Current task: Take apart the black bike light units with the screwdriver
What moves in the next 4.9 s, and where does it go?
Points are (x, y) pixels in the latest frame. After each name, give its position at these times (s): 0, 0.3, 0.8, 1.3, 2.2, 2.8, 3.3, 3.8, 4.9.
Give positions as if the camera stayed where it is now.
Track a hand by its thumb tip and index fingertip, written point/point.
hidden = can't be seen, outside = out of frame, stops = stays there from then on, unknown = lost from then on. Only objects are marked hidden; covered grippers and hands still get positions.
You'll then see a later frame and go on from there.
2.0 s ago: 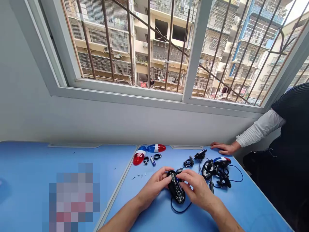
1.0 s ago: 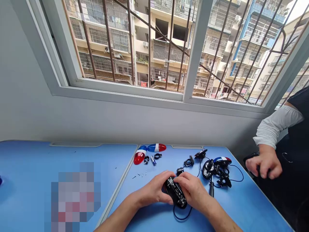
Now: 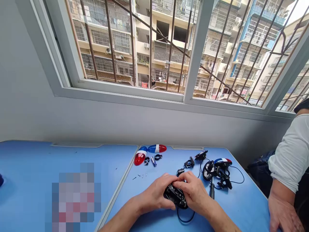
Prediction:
black oval bike light unit with wired switch: (176, 195) (175, 193) (177, 188) (178, 192) (180, 192) (180, 194) (178, 193) (179, 194) (181, 198)
left hand: (150, 208)/(154, 185) (149, 202)/(154, 181) (144, 194)/(153, 169) (144, 197)/(153, 169) (148, 203)/(156, 171) (155, 215)/(153, 168) (150, 207)/(151, 166) (152, 209)/(151, 167) (155, 205)/(160, 172)
right hand: (154, 186)/(145, 184) (152, 189)/(144, 183) (154, 197)/(144, 178) (155, 195)/(147, 181) (161, 198)/(153, 185) (156, 204)/(151, 180) (155, 196)/(149, 179) (157, 182)/(149, 179) (156, 175)/(152, 180)

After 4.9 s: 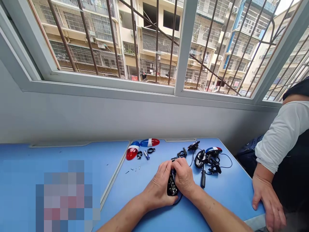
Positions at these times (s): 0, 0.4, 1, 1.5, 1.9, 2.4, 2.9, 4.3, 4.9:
blue and silver AA battery: (173, 177) (173, 176) (173, 175) (173, 172) (176, 173) (177, 170) (177, 160) (141, 166) (141, 166)
left hand: (148, 192)/(152, 163) (148, 192)/(153, 164) (146, 193)/(150, 161) (149, 196)/(148, 157) (137, 194)/(144, 163) (143, 191)/(147, 177) (149, 195)/(148, 184) (148, 194)/(149, 182) (142, 192)/(148, 180)
right hand: (149, 166)/(145, 170) (150, 166)/(146, 170) (154, 166)/(150, 169) (147, 171)/(146, 167) (148, 165)/(148, 162) (148, 164)/(150, 161) (149, 157)/(149, 151) (133, 153)/(127, 153) (149, 168)/(144, 159)

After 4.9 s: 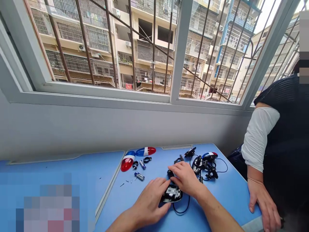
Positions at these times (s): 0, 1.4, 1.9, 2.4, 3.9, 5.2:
black oval bike light unit with wired switch: (171, 193) (163, 153) (166, 157) (171, 159) (173, 157) (178, 155)
black oval bike light unit with wired switch: (190, 152) (190, 152) (190, 152) hidden (193, 146) (200, 176)
left hand: (141, 203)/(147, 190) (143, 153)/(137, 153) (145, 156)/(142, 156) (148, 161)/(145, 159) (143, 162)/(148, 152) (150, 179)/(149, 159)
right hand: (147, 177)/(142, 167) (151, 135)/(153, 134) (154, 145)/(156, 143) unknown

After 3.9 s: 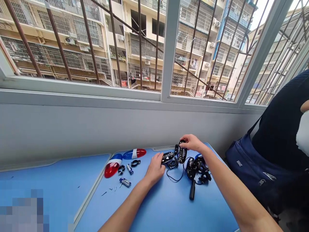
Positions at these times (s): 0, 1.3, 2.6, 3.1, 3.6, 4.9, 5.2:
black oval bike light unit with wired switch: (182, 153) hidden (159, 198) (164, 204) (167, 221) (165, 204) (166, 193)
left hand: (134, 165)/(140, 153) (137, 188)/(137, 164) (129, 212)/(138, 186) (127, 207)/(138, 182) (129, 204)/(138, 183) (126, 209)/(133, 182) (124, 213)/(132, 184)
right hand: (154, 145)/(153, 141) (146, 166)/(148, 162) (143, 212)/(136, 184) (144, 202)/(135, 187) (144, 202)/(136, 188) (137, 211)/(133, 192) (136, 213)/(133, 195)

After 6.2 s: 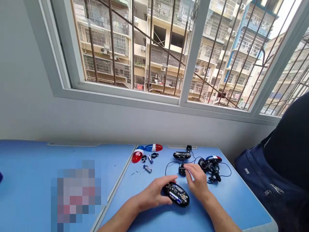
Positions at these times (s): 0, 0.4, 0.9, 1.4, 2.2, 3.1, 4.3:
black oval bike light unit with wired switch: (177, 194) (175, 193) (176, 197) (177, 197) (176, 201) (176, 199) (177, 197)
left hand: (143, 200)/(152, 177) (143, 205)/(152, 176) (148, 212)/(154, 177) (156, 218)/(154, 169) (152, 221)/(155, 173) (150, 217)/(155, 171) (151, 212)/(154, 167)
right hand: (160, 169)/(156, 165) (154, 193)/(149, 185) (152, 196)/(147, 187) (152, 197)/(147, 186) (161, 185)/(151, 186) (158, 184)/(148, 184) (154, 184)/(147, 183)

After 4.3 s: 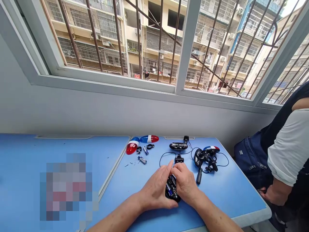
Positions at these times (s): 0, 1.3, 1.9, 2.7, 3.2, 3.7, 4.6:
left hand: (146, 201)/(149, 159) (147, 202)/(148, 157) (148, 204)/(147, 157) (146, 208)/(145, 159) (144, 201)/(146, 159) (145, 201)/(148, 158) (146, 199)/(148, 158)
right hand: (149, 175)/(142, 174) (149, 174)/(144, 175) (149, 176)/(144, 176) (150, 175)/(146, 177) (152, 175)/(142, 174) (151, 173)/(144, 178) (143, 174)/(146, 178)

